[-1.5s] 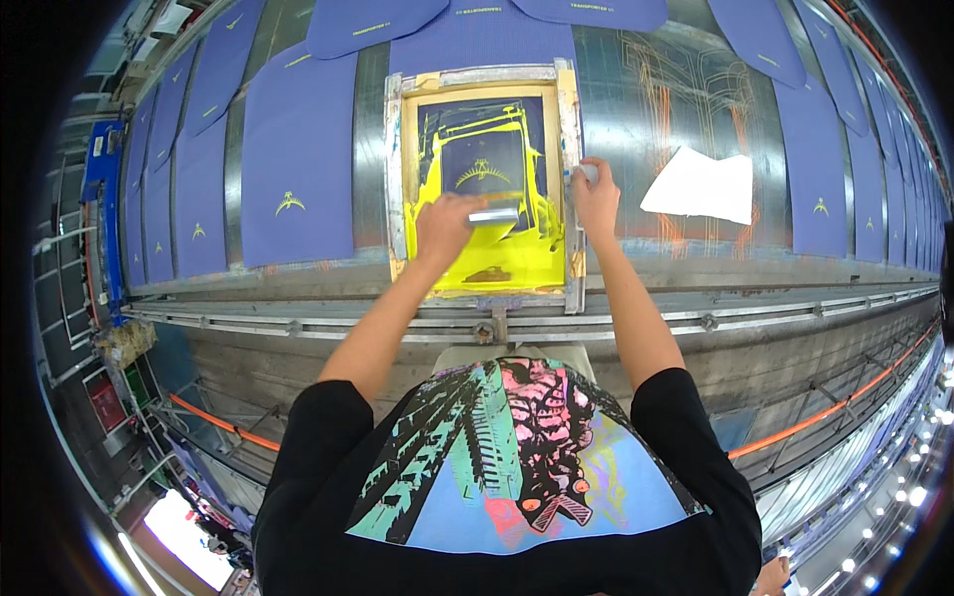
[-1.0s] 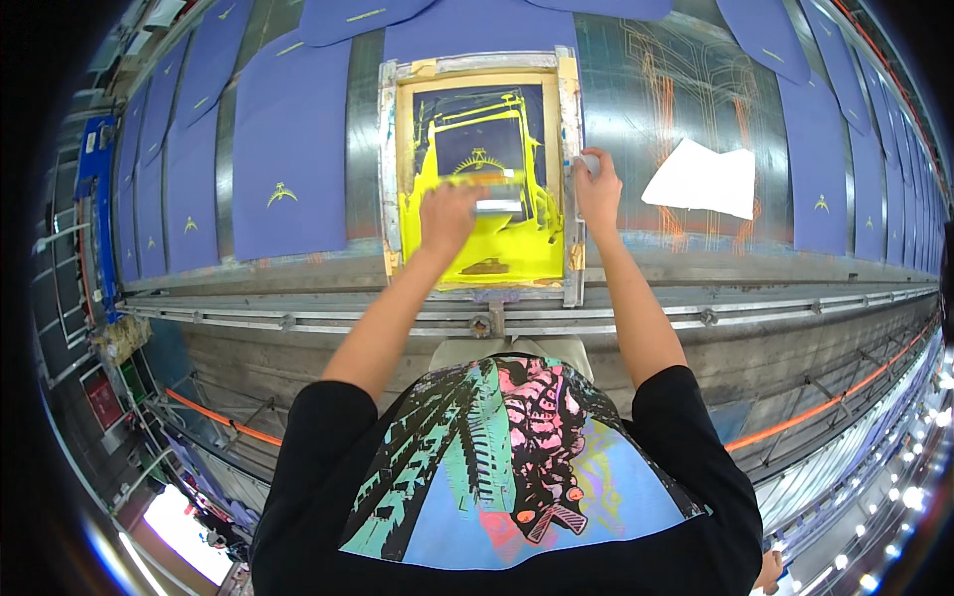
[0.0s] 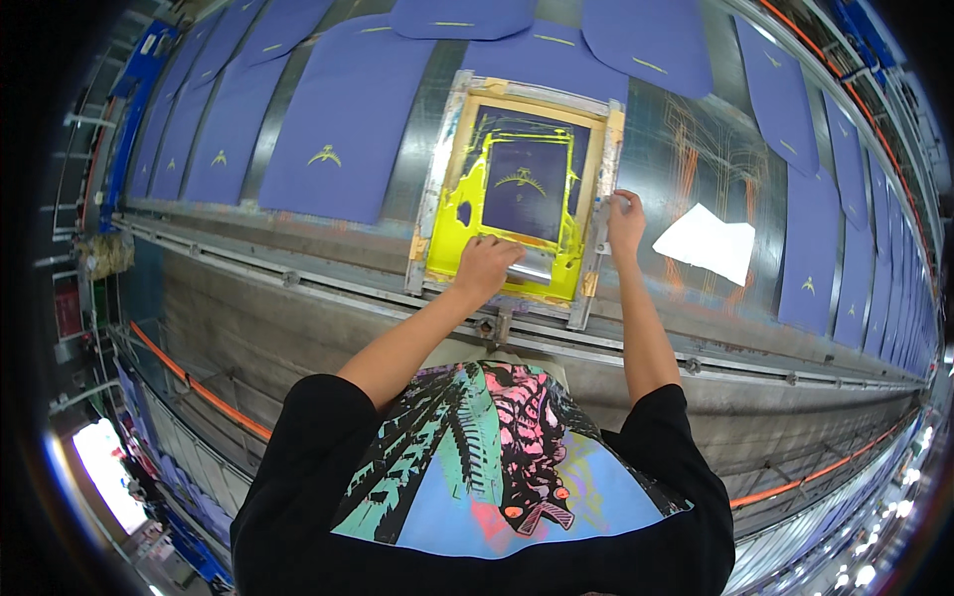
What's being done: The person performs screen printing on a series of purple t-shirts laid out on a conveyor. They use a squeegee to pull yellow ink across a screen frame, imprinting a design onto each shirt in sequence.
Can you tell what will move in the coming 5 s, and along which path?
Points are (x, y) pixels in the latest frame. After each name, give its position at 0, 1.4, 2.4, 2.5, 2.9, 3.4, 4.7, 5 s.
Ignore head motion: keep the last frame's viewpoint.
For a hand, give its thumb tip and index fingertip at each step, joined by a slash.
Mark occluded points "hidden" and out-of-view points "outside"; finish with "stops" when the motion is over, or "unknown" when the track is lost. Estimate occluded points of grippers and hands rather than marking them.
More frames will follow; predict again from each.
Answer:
screen printing frame: (520, 194) (431, 156) (441, 154) (442, 155) (436, 151) (475, 156) (419, 133) (409, 147)
metal-handled squeegee: (520, 259) (442, 110) (440, 179) (435, 195) (456, 98) (462, 224) (411, 199) (407, 124)
left hand: (502, 262)/(522, 255) (417, 109)/(431, 104) (419, 183)/(438, 176) (417, 194)/(436, 186) (432, 95)/(450, 93) (443, 222)/(461, 214) (394, 209)/(408, 195) (388, 133)/(404, 120)
right hand: (615, 198)/(618, 195) (526, 152)/(535, 148) (536, 155)/(547, 153) (537, 157)/(547, 155) (529, 148)/(541, 146) (573, 148)/(580, 149) (511, 127)/(523, 127) (499, 144)/(510, 144)

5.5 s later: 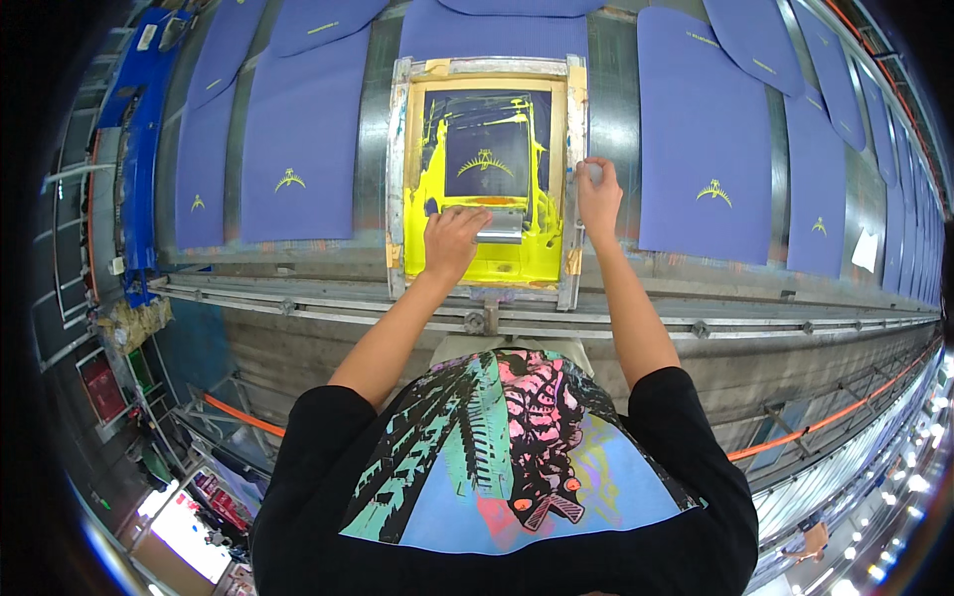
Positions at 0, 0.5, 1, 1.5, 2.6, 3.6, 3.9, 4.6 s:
screen printing frame: (487, 174) (480, 183) (484, 182) (489, 177) (473, 175) stops
metal-handled squeegee: (486, 221) (481, 156) (481, 130) (497, 215) (475, 244) (473, 143) (477, 176) (473, 145)
left hand: (469, 221)/(489, 213) (461, 162)/(476, 155) (456, 144)/(472, 133) (481, 221)/(497, 210) (459, 253)/(469, 239) (451, 157)/(467, 146) (455, 184)/(472, 175) (453, 150)/(467, 143)
right hand: (582, 165)/(589, 163) (572, 172)/(579, 169) (571, 174)/(577, 170) (582, 163)/(587, 162) (562, 165)/(571, 163) (561, 175)/(569, 174) stops

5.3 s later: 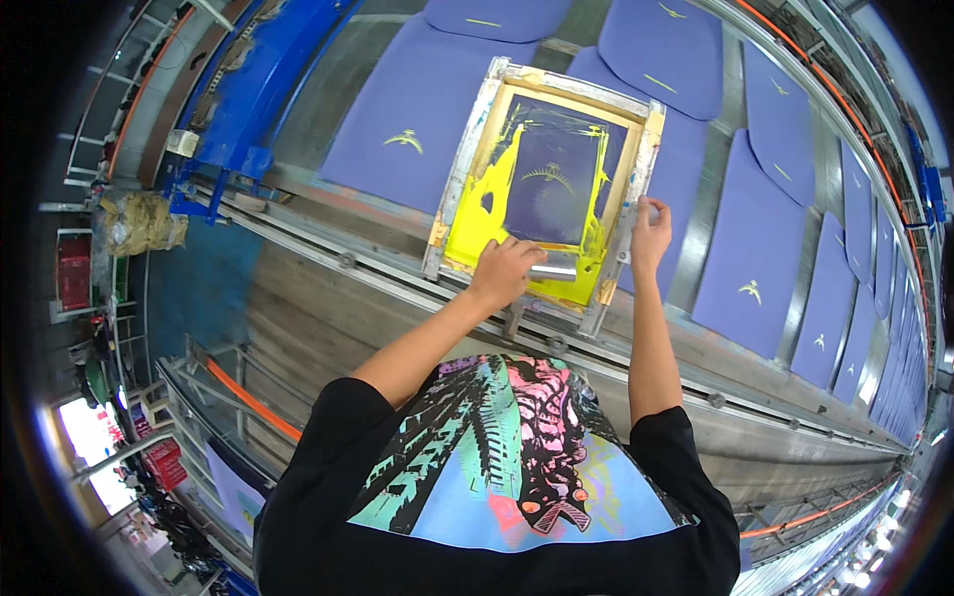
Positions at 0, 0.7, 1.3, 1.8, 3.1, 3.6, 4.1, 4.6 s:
screen printing frame: (547, 191) (501, 145) (521, 117) (512, 112) (517, 119) (473, 136) (480, 137) (353, 292)
metal-handled squeegee: (543, 261) (478, 205) (507, 153) (527, 76) (497, 167) (485, 100) (424, 196) (291, 376)
left hand: (522, 275)/(540, 258) (463, 200)/(478, 195) (487, 156)/(509, 149) (505, 74)/(520, 71) (476, 174)/(499, 168) (456, 113)/(485, 95) (408, 212)/(412, 184) (268, 387)/(297, 379)
right hand: (642, 199)/(644, 205) (601, 153)/(609, 159) (617, 134)/(624, 142) (608, 131)/(615, 136) (616, 136)/(623, 142) (594, 149)/(605, 153) (609, 157)/(615, 160) (493, 177)/(485, 177)

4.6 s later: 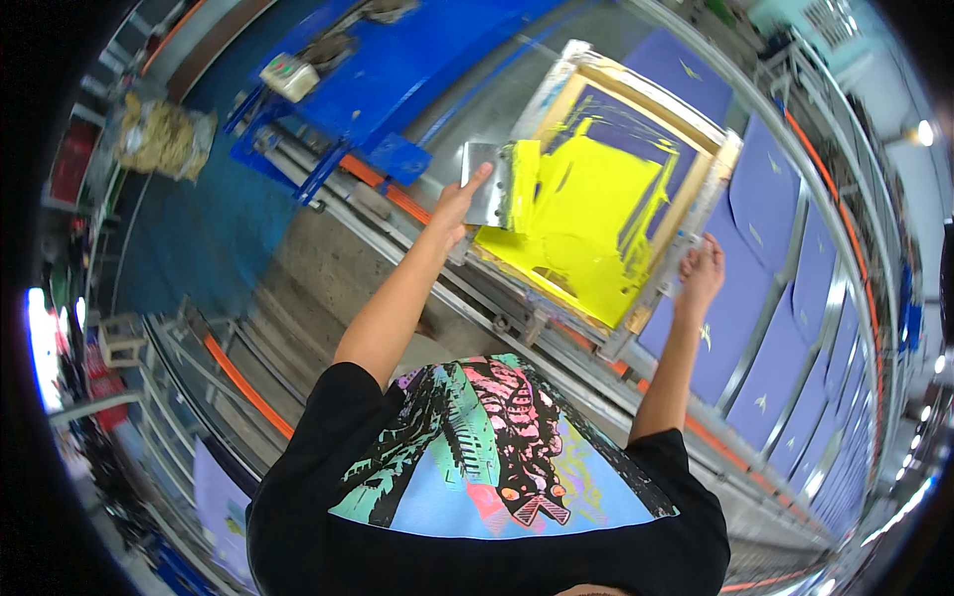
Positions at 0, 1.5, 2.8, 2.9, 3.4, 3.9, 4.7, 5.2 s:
screen printing frame: (593, 201) outside (237, 490) (234, 486) (232, 420) (255, 375) (304, 332) (366, 336)
metal-handled squeegee: (499, 185) outside (246, 541) (245, 539) (222, 458) (230, 394) (271, 322) (303, 311)
left hand: (488, 175)/(492, 187) outside (237, 548)/(245, 544) (236, 545)/(242, 538) (210, 463)/(218, 455) (216, 391)/(228, 387) (255, 317)/(271, 312) (279, 308)/(301, 295)
right hand: (703, 246)/(699, 240) (320, 562)/(318, 561) (248, 455)/(249, 452) (244, 454)/(245, 451) (257, 398)/(259, 393) (296, 366)/(302, 354) (365, 370)/(379, 353) (440, 393)/(448, 371)

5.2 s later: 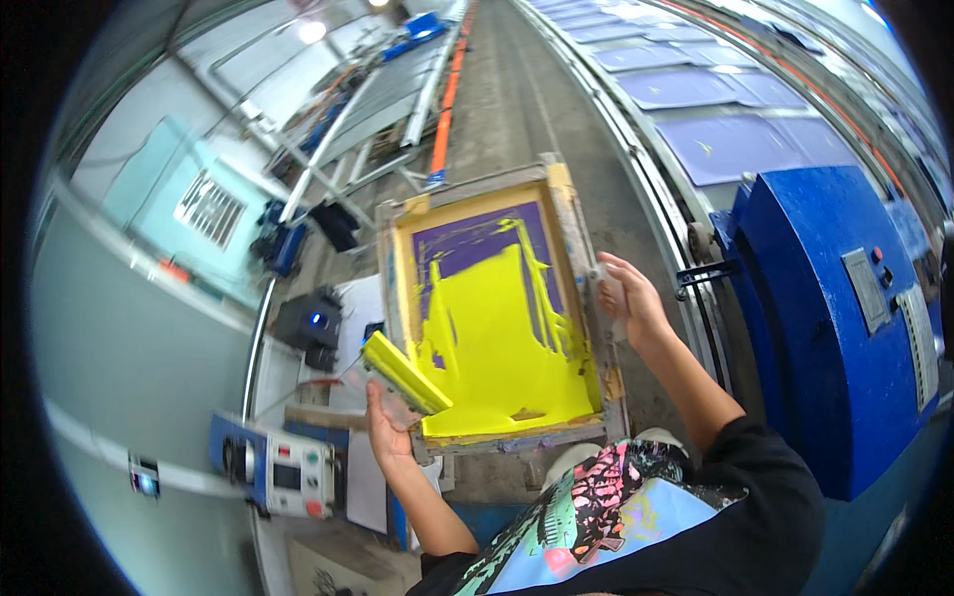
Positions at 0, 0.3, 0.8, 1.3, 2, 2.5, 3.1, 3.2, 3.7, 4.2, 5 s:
screen printing frame: (496, 310) (542, 285) (567, 228) (639, 177) (689, 151) (670, 148) stops
metal-handled squeegee: (395, 380) (426, 360) (461, 279) (542, 181) (640, 130) (615, 136) (624, 140) (638, 148) (654, 151) (657, 178) (668, 165)
left hand: (368, 385)/(380, 371) (396, 372)/(412, 351) (439, 278)/(441, 276) (526, 168)/(527, 172) (639, 118)/(632, 131) (616, 125)/(610, 135) (624, 151)/(617, 145) (638, 159)/(630, 153) (647, 153)/(647, 149) (652, 175)/(654, 175) (658, 158)/(670, 161)
right hand: (609, 266)/(596, 254) (637, 248)/(626, 240) (653, 208)/(648, 202) (728, 200)/(724, 194) (749, 186)/(749, 187) (723, 173)/(723, 173) stops

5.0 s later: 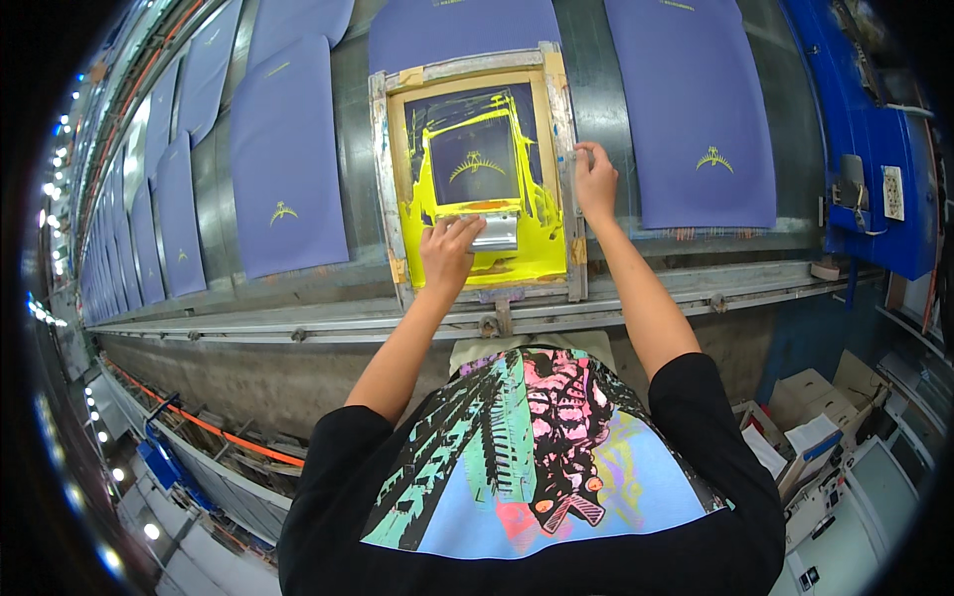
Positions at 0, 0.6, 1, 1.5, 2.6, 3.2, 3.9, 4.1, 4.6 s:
screen printing frame: (479, 171) (479, 181) (476, 168) (479, 175) (540, 172) (528, 167) (519, 172) stops
metal-handled squeegee: (481, 225) (486, 232) (463, 107) (490, 228) (568, 265) (490, 220) (506, 153) (500, 124) (508, 148)
left hand: (461, 226)/(480, 215) (470, 237)/(487, 222) (440, 119)/(455, 104) (476, 237)/(494, 225) (553, 287)/(569, 262) (484, 241)/(480, 225) (490, 171)/(495, 156) (481, 136)/(494, 121) (482, 161)/(494, 143)
right hand: (581, 149)/(579, 147) (583, 157)/(581, 155) (579, 147)/(576, 145) (579, 152)/(577, 151) (640, 125)/(637, 121) (627, 144)/(626, 142) (619, 144)/(617, 142) (614, 148)/(612, 147) (620, 155)/(617, 154)

